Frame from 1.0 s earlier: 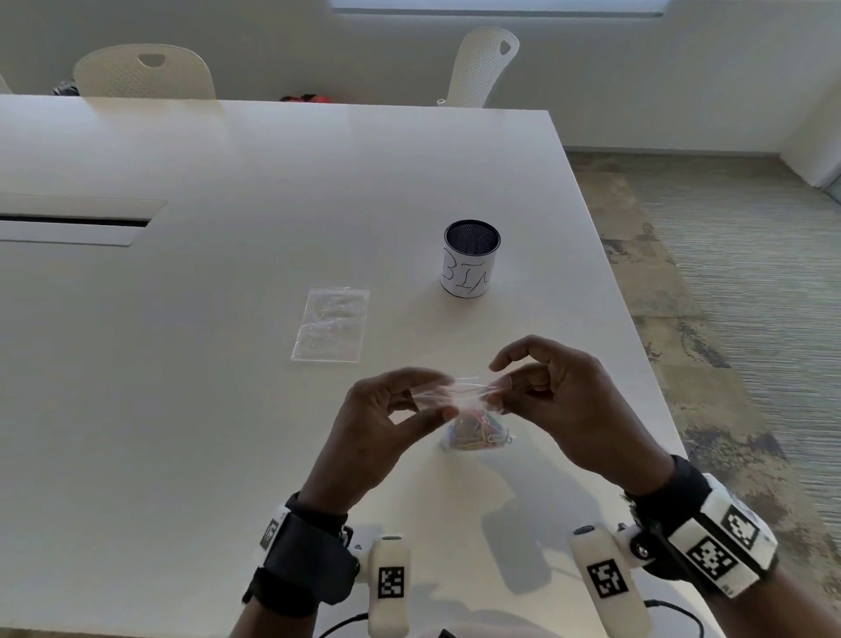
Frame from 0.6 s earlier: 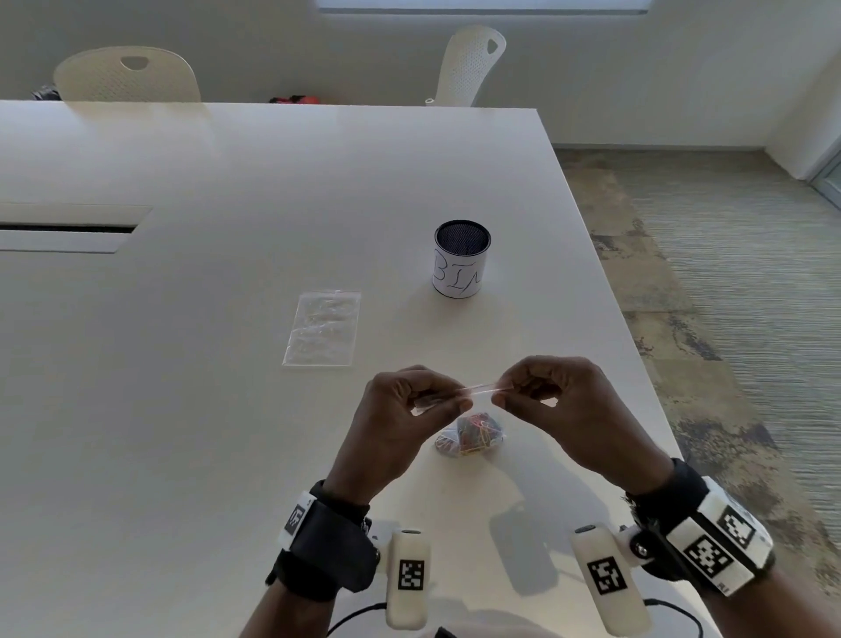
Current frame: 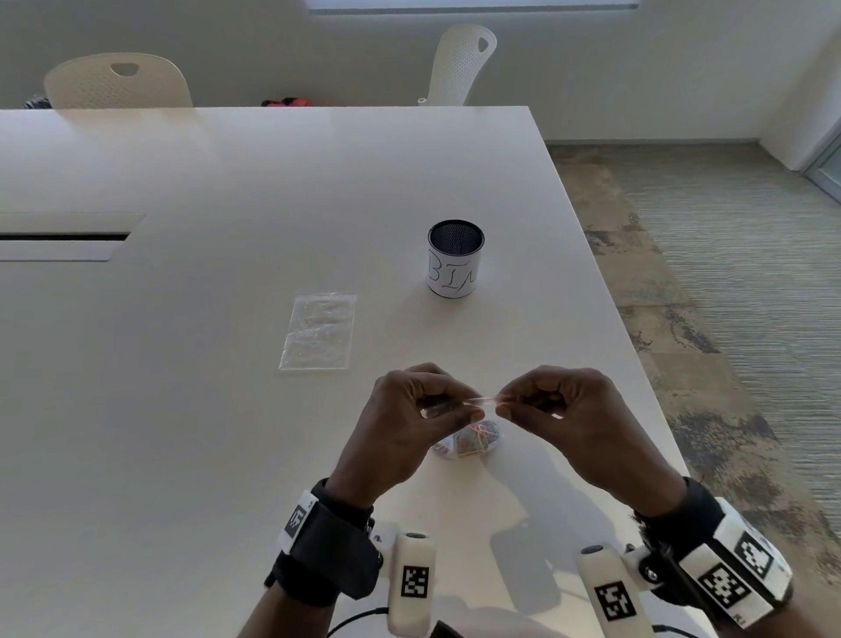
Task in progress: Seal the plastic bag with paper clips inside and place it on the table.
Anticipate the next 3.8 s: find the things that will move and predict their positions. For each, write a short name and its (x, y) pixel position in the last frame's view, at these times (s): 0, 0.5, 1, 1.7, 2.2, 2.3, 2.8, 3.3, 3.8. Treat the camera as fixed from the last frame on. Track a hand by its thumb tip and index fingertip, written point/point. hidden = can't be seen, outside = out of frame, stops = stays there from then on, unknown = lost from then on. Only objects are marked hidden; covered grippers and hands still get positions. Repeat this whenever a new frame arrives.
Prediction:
clear plastic bag of colorful paper clips: (470, 429) (477, 435) (473, 431) (477, 427) (473, 420) (473, 419) (471, 399) (422, 372) (399, 357)
left hand: (478, 414)/(479, 401) (480, 418)/(481, 413) (476, 413)/(476, 407) (470, 415)/(468, 410) (458, 406)/(458, 403) (455, 401)/(454, 399) (455, 372)/(455, 376) (334, 322)/(332, 315) (319, 370)/(318, 355)
right hand: (502, 413)/(503, 409) (502, 417)/(504, 421) (503, 409)/(508, 409) (505, 396)/(507, 403) (491, 395)/(492, 397) (490, 395)/(491, 397) (458, 448)/(443, 387) (414, 401)/(417, 386) (391, 377)/(426, 326)

